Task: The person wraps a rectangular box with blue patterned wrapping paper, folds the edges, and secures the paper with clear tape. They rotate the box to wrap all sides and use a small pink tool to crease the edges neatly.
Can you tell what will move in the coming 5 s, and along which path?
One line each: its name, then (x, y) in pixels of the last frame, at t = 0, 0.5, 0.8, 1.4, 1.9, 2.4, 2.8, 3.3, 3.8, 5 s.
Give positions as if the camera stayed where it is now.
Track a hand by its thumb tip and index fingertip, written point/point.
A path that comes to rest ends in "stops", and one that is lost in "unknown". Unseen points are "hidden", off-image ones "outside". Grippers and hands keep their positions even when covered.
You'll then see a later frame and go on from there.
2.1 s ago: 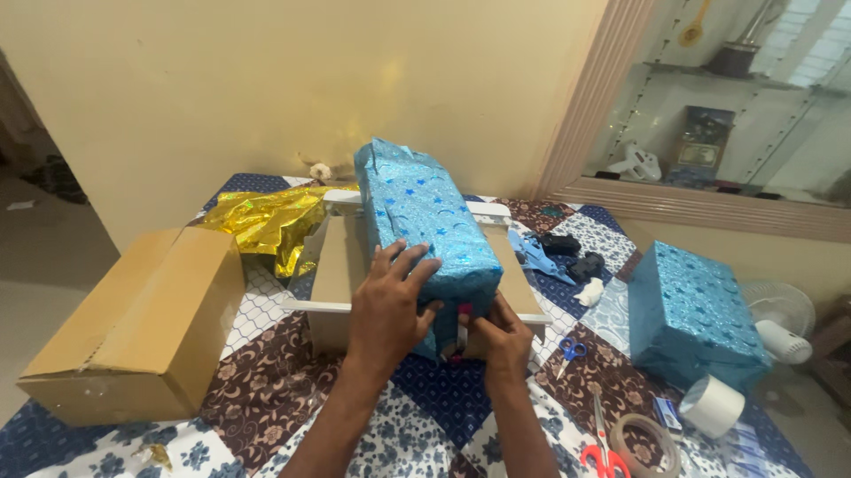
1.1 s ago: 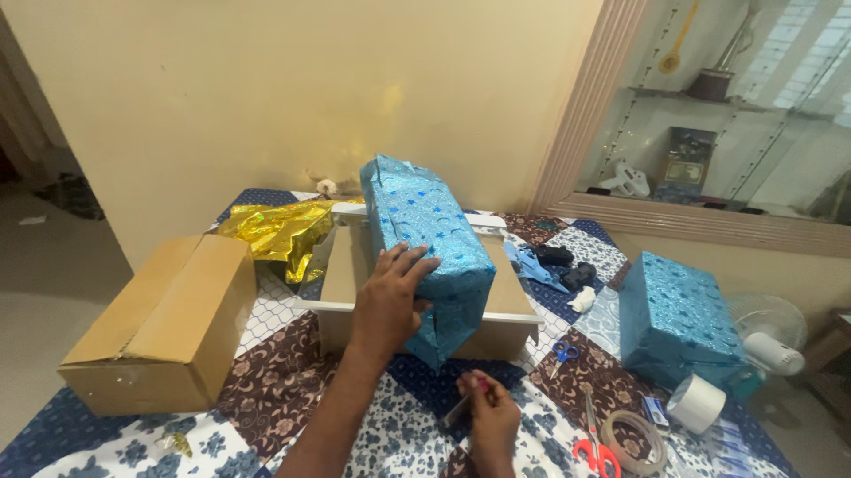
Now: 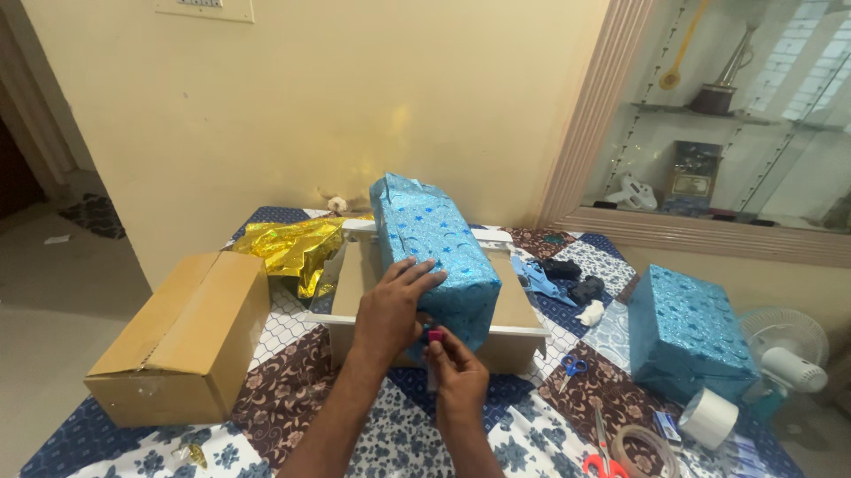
small pink and metal stapler: (433, 353) (437, 333) (428, 327) (422, 322) (413, 350) (509, 437) (514, 464) (515, 432) stops
left hand: (423, 318)/(442, 273) (424, 316)/(441, 271) (421, 312)/(439, 271) (423, 307)/(437, 272) (419, 303)/(437, 271) (420, 318)/(438, 271) (429, 318)/(444, 262) (407, 362)/(360, 323) (415, 340)/(407, 344) (418, 345)/(411, 355)
right hand: (435, 346)/(436, 333) (441, 329)/(443, 321) (436, 329)/(438, 322) (435, 324)/(438, 321) (416, 349)/(425, 341) (552, 403)/(549, 395) (548, 432)/(555, 424) (546, 428)/(557, 408) (471, 338)/(481, 334) (467, 343)/(464, 353)

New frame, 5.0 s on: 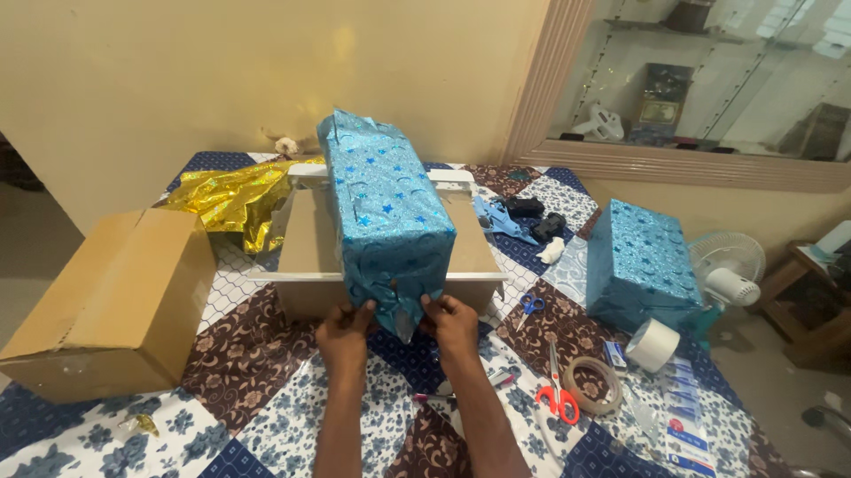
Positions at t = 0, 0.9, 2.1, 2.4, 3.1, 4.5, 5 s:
left hand: (372, 302)/(366, 312) (385, 331)/(384, 317) (368, 310)/(379, 311) (371, 305)/(381, 309) (384, 311)/(376, 293) (411, 282)/(393, 202) (398, 273)/(399, 212)
right hand: (424, 297)/(422, 306) (386, 309)/(400, 296) (385, 315)/(389, 301) (418, 316)/(417, 285) (417, 289)/(419, 278) (422, 281)/(425, 271) (422, 277)/(429, 271)

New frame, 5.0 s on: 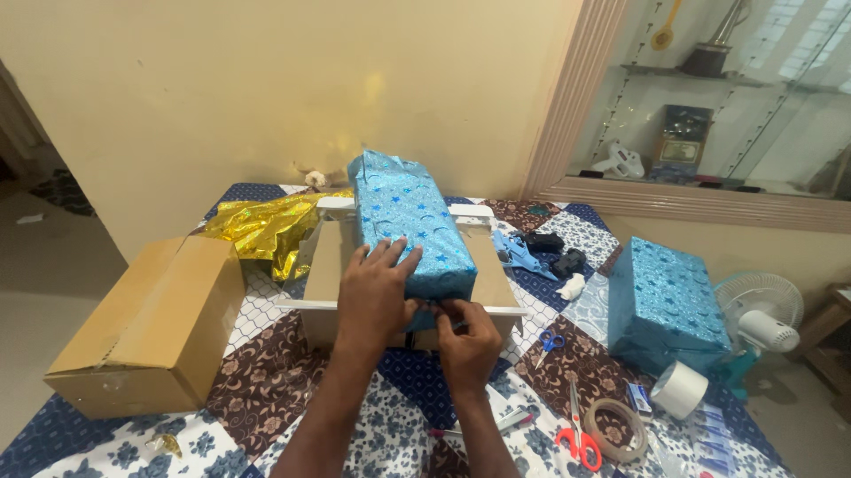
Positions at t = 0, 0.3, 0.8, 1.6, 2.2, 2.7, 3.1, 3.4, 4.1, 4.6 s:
small pink and metal stapler: (500, 425) (500, 425) (500, 425) (500, 425) (500, 425) (488, 425) (443, 434) (436, 403) (406, 362) (431, 359)
right hand: (440, 309)/(446, 303) (452, 309)/(450, 319) (397, 340)/(389, 342) (479, 362)/(481, 351) (500, 411)/(524, 395) (484, 411)/(506, 405) (446, 377)/(449, 375) (451, 341)/(436, 364) (426, 332)/(429, 320) (451, 321)/(452, 314)

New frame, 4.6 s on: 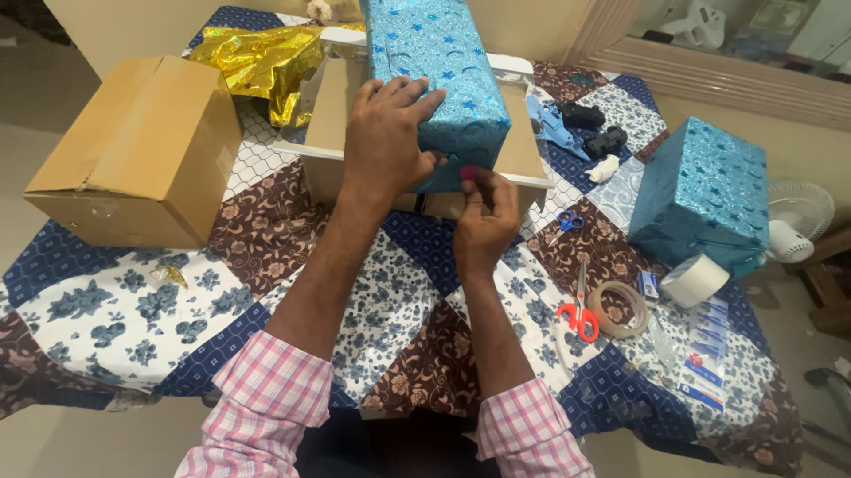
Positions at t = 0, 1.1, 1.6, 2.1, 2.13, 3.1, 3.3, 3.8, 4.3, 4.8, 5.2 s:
small pink and metal stapler: (469, 179) (488, 255) (450, 182) (462, 197) (461, 196) (438, 193) (442, 192) (440, 193) (435, 196) (430, 197) (419, 202)
left hand: (441, 158)/(442, 91) (440, 163)/(441, 94) (433, 159)/(437, 95) (438, 159)/(441, 93) (438, 159)/(441, 93) (425, 152)/(442, 95) (425, 152)/(442, 95) (429, 155)/(442, 99) stops
right hand: (470, 182)/(472, 175) (471, 247)/(448, 232) (450, 187)/(452, 167) (463, 199)/(465, 190) (463, 197)/(464, 189) (447, 187)/(454, 172) (448, 186)/(454, 174) (448, 185)/(456, 174) (446, 185)/(454, 177) (434, 186)/(446, 179) (435, 185)/(440, 178)

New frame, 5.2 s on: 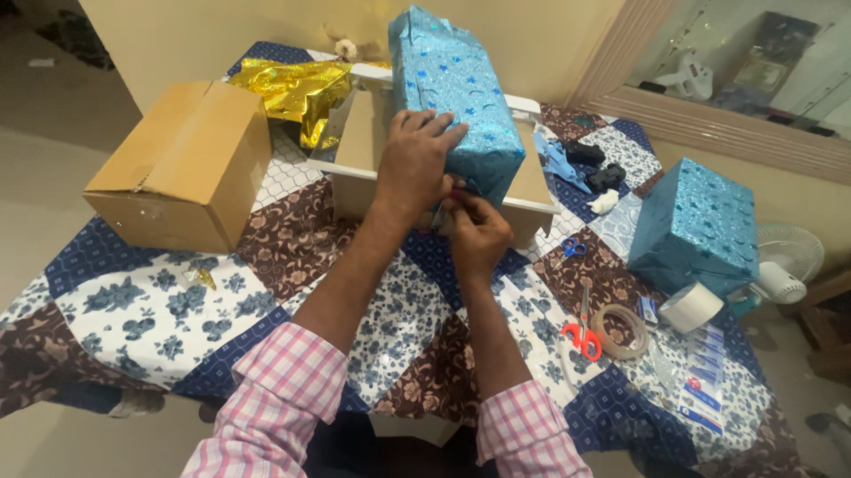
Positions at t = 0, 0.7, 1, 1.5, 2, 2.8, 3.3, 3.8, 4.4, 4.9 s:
small pink and metal stapler: (449, 208) (435, 206) (439, 209) (459, 196) (475, 237) (524, 196) (534, 189) (509, 187) (495, 190) (495, 192)
left hand: (453, 180)/(463, 127) (445, 174)/(464, 130) (445, 169)/(464, 132) (449, 177)/(462, 132) (466, 183)/(465, 129) (463, 181)/(477, 118) (464, 182)/(474, 121) (470, 183)/(477, 115) (464, 178)/(474, 121) (457, 182)/(477, 120)
right hand: (453, 204)/(458, 197) (453, 200)/(456, 192) (454, 198)/(458, 190) (442, 194)/(450, 192) (464, 211)/(471, 210) (469, 203)/(474, 196) (475, 202)/(484, 192) (473, 206)/(481, 194) (472, 198)/(478, 189) (470, 197)/(523, 175)

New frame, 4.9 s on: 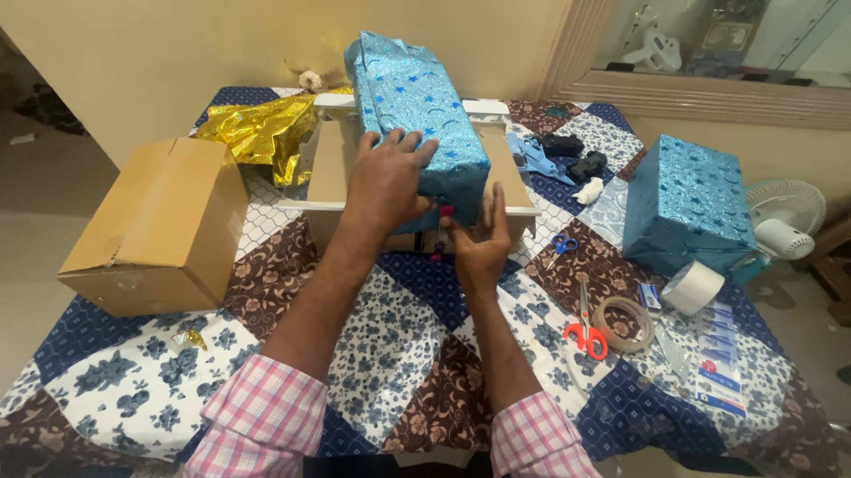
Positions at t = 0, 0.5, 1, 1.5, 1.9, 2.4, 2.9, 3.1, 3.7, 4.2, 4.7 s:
long box wrapped in blue star-patterned paper: (418, 125) (416, 121) (415, 126) (416, 125) (413, 124) (415, 122) (410, 119) (412, 117) (399, 165) (393, 172) (353, 188)
small pink and metal stapler: (443, 231) (438, 222) (438, 225) (419, 335) stops
left hand: (427, 206)/(435, 142) (423, 202)/(435, 142) (422, 204)/(433, 142) (439, 211)/(433, 140) (439, 208)/(434, 139) (433, 211)/(435, 146) (435, 213)/(432, 147) (432, 212)/(434, 150) (328, 198)/(310, 193) (360, 214)/(343, 192) (378, 240)/(365, 239)
right hand: (443, 219)/(493, 187) (446, 217)/(475, 183) (446, 220)/(475, 188) (450, 241)/(486, 218) (469, 224)/(484, 213) (479, 201)/(474, 199) (465, 171)/(454, 183) (462, 168)/(458, 177) (504, 211)/(493, 215) (560, 212)/(529, 206) (507, 132)/(499, 123)

